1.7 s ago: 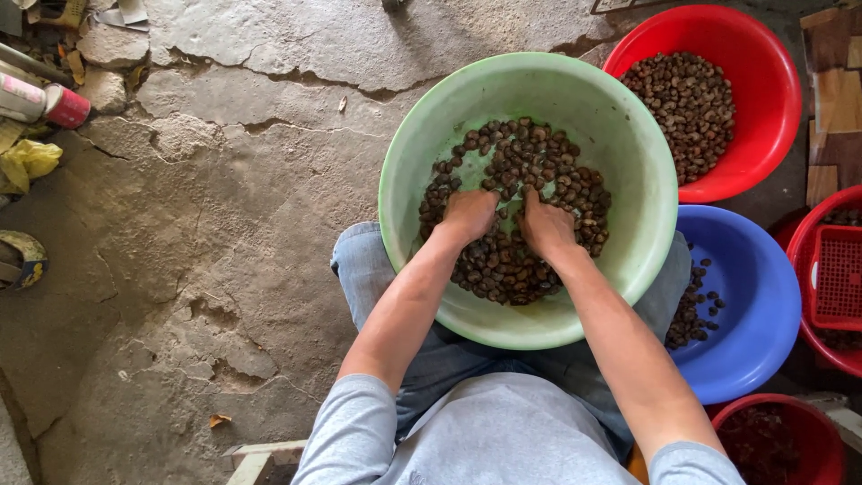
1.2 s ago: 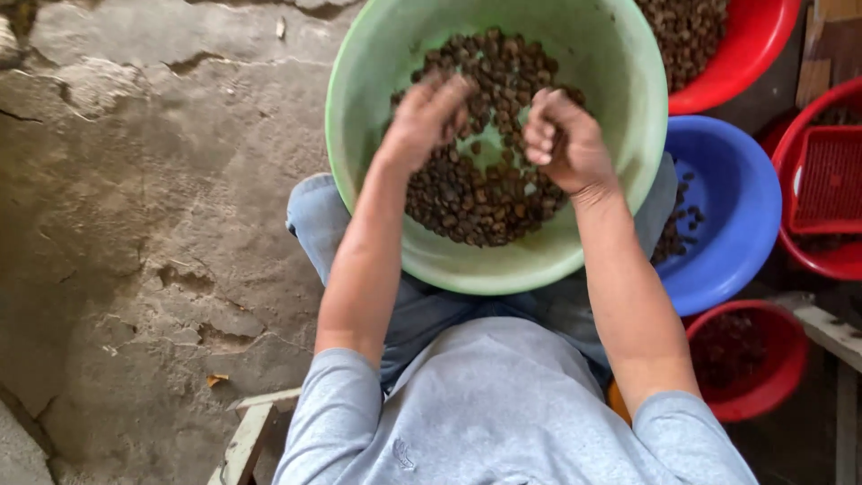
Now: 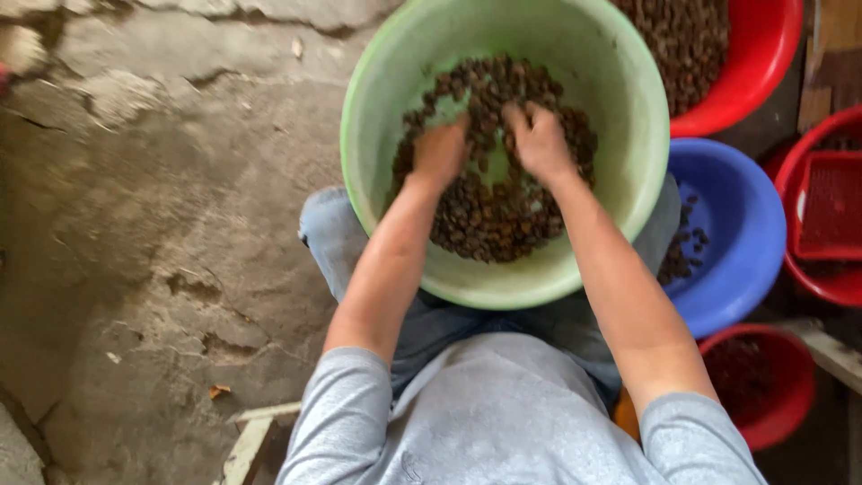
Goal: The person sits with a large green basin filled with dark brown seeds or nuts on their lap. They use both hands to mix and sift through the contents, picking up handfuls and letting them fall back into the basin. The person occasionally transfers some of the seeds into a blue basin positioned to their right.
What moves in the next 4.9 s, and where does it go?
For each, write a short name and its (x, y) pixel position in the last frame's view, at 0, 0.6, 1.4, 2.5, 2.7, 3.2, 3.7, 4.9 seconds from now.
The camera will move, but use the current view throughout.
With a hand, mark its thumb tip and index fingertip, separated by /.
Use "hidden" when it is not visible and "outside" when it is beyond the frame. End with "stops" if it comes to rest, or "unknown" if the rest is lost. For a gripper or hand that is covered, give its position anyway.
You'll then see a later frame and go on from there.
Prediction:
handful of dark brown seeds: hidden hidden hidden hidden hidden hidden (523, 159) (685, 168)
left hand: (466, 146)/(459, 130) (469, 140)/(459, 123) (466, 105)/(457, 104) (450, 146)/(443, 122) (453, 146)/(443, 125) (453, 149)/(440, 139) (452, 150)/(442, 147) (454, 181)/(458, 181)
right hand: (513, 104)/(514, 125) (503, 141)/(509, 113) (498, 143)/(513, 119) (513, 169)/(515, 142) (515, 172)/(519, 145) (498, 162)/(510, 158) (531, 129)/(525, 143) (736, 134)/(700, 135)

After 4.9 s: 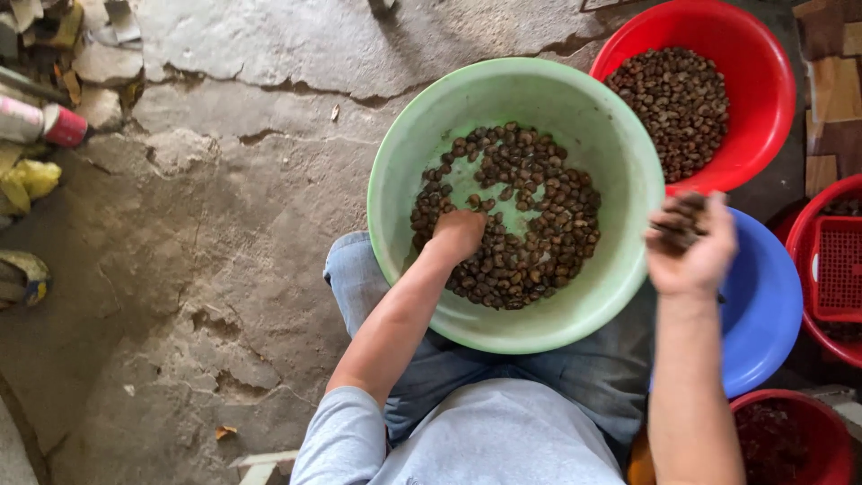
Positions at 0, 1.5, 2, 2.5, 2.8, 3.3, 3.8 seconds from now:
left hand: (468, 230)/(471, 230) (474, 227)/(469, 232) (495, 208)/(486, 219) (492, 197)/(483, 202) (481, 234)/(477, 233) (474, 226)/(473, 218) (506, 204)/(497, 208)
right hand: (725, 195)/(691, 195) (501, 245)/(503, 227) (492, 241)/(500, 228) (500, 225)/(499, 217) (528, 190)/(515, 197) (504, 247)/(514, 218) (496, 238)/(508, 223)

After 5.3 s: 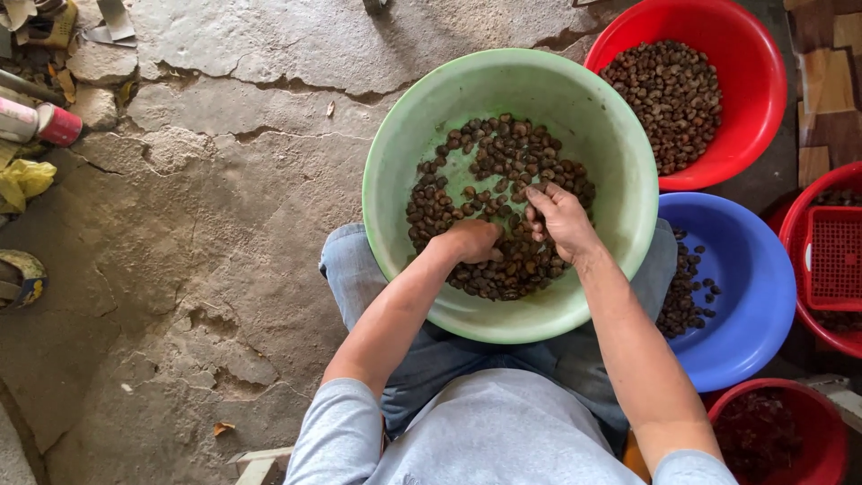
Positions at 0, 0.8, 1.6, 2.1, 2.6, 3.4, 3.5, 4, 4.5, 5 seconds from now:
left hand: (502, 251)/(489, 244) (501, 199)/(505, 207) (495, 233)/(504, 206) (496, 245)/(487, 244) (484, 231)/(487, 227) (478, 237)/(474, 242) (479, 238)/(476, 242) (488, 240)/(479, 236) (503, 188)/(500, 200) (508, 191)/(501, 198)
right hand: (530, 188)/(526, 197) (501, 240)/(512, 227) (530, 216)/(520, 213) (509, 225)/(528, 207) (513, 247)/(516, 220) (507, 241)/(514, 224) (508, 240)/(514, 223) (532, 178)/(528, 204) (526, 223)/(538, 211) (535, 227)/(542, 207)

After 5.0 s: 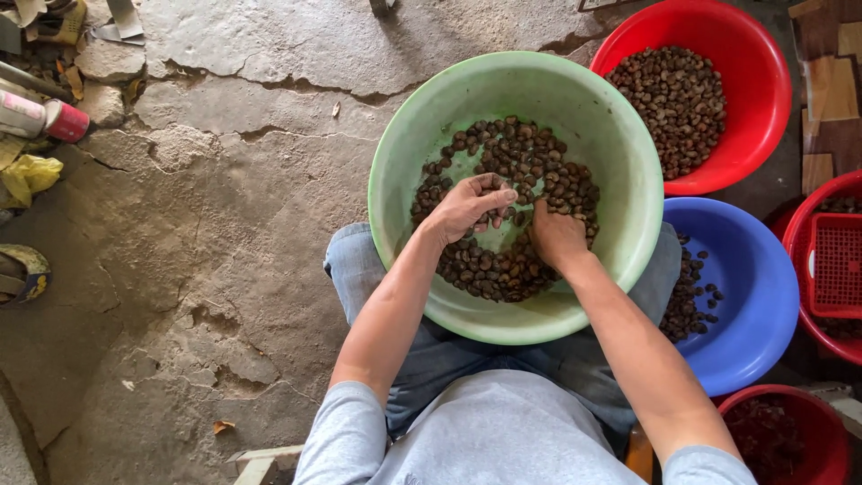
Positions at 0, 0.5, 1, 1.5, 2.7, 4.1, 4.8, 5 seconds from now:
handful of dark brown seeds: (550, 223) (553, 225) hidden hidden hidden hidden (518, 205) (519, 213)
left hand: (512, 191)/(505, 198) (494, 219)/(510, 195) (491, 222)/(510, 198) (492, 224)/(504, 200) (498, 208)/(487, 194) (487, 217)/(488, 202) (533, 205)/(528, 189) (536, 215)/(536, 196)
right hand: (538, 228)/(545, 208) (542, 183)/(534, 196) (523, 204)/(532, 219) (538, 223)/(553, 194) (542, 232)/(558, 228) (515, 208)/(535, 194) (526, 176)/(505, 196) (536, 184)/(514, 200)

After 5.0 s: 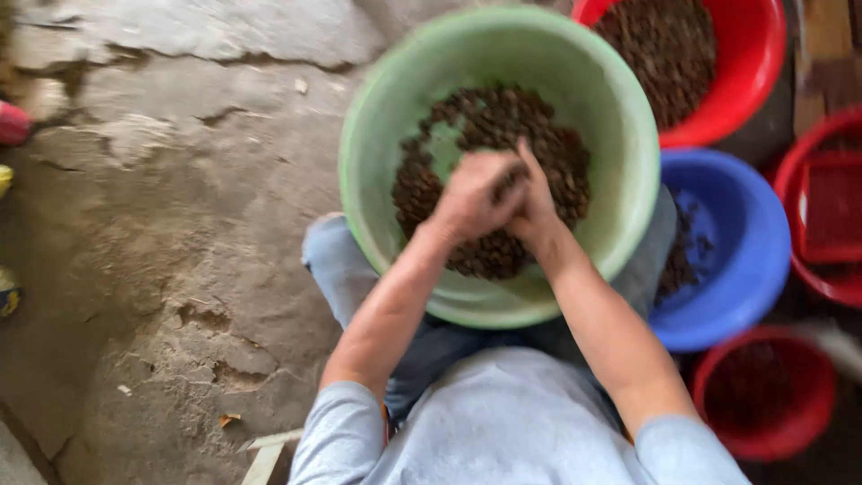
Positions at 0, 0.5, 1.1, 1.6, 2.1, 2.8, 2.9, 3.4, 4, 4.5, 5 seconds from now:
handful of dark brown seeds: (508, 182) (706, 212) hidden hidden hidden hidden hidden hidden hidden hidden hidden
handful of dark brown seeds: hidden hidden hidden hidden hidden hidden hidden (455, 156) (462, 163) (468, 169) hidden
left hand: (526, 186)/(525, 165) (432, 190)/(424, 166) (435, 216)/(442, 201) (447, 194)/(458, 180) (453, 174)/(448, 160) (468, 183)/(472, 162) (467, 180)/(469, 161) (462, 122)/(461, 136) (460, 176)/(454, 167) (475, 148)/(490, 156) (487, 200)/(487, 177)
right hand: (524, 146)/(502, 165) (736, 183)/(717, 178) (683, 232)/(707, 232) (543, 189)/(541, 174) (499, 201)/(494, 167) (532, 156)/(531, 162) (527, 163)/(525, 159) (512, 194)/(523, 174) (508, 153)/(514, 149) (512, 144)/(518, 136) (527, 139)/(538, 141)

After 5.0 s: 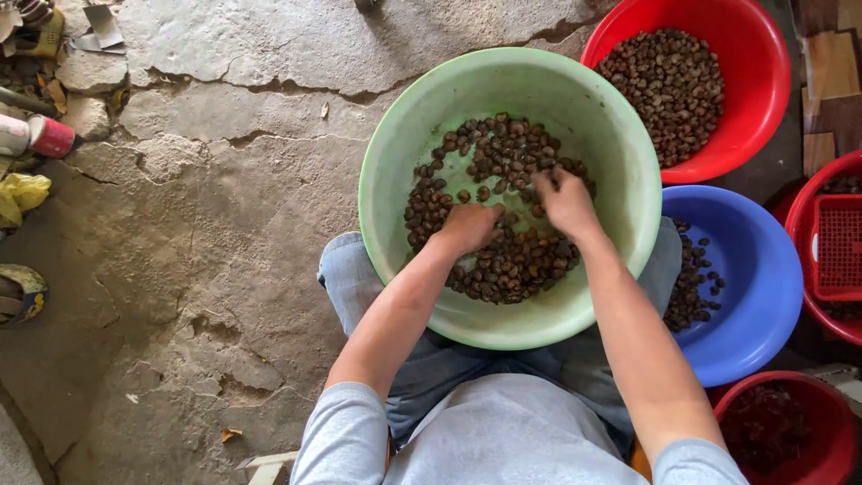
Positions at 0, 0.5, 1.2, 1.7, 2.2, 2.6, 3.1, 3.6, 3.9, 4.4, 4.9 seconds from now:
handful of dark brown seeds: hidden hidden (553, 207) (564, 203) (575, 198) (584, 194) (584, 192) (583, 191) (583, 190) hidden hidden
handful of dark brown seeds: hidden hidden hidden hidden hidden hidden hidden hidden hidden (465, 173) (508, 185)
left hand: (496, 230)/(496, 208) (502, 211)/(490, 207) (496, 198)/(491, 183) (493, 202)/(488, 196) (478, 201)/(473, 197) (471, 184)/(465, 167) (482, 195)/(472, 185) (481, 197)/(470, 181) (489, 194)/(477, 190) (471, 153)/(469, 154) (518, 199)/(516, 187)
right hand: (536, 174)/(546, 177) (528, 205)/(540, 189) (540, 164)/(544, 179) (515, 184)/(520, 190) (505, 200)/(520, 197) (599, 156)/(587, 179) (535, 189)/(556, 162) (523, 195)/(532, 174) (577, 163)/(568, 153) (563, 182)/(586, 165) (556, 199)/(571, 192)

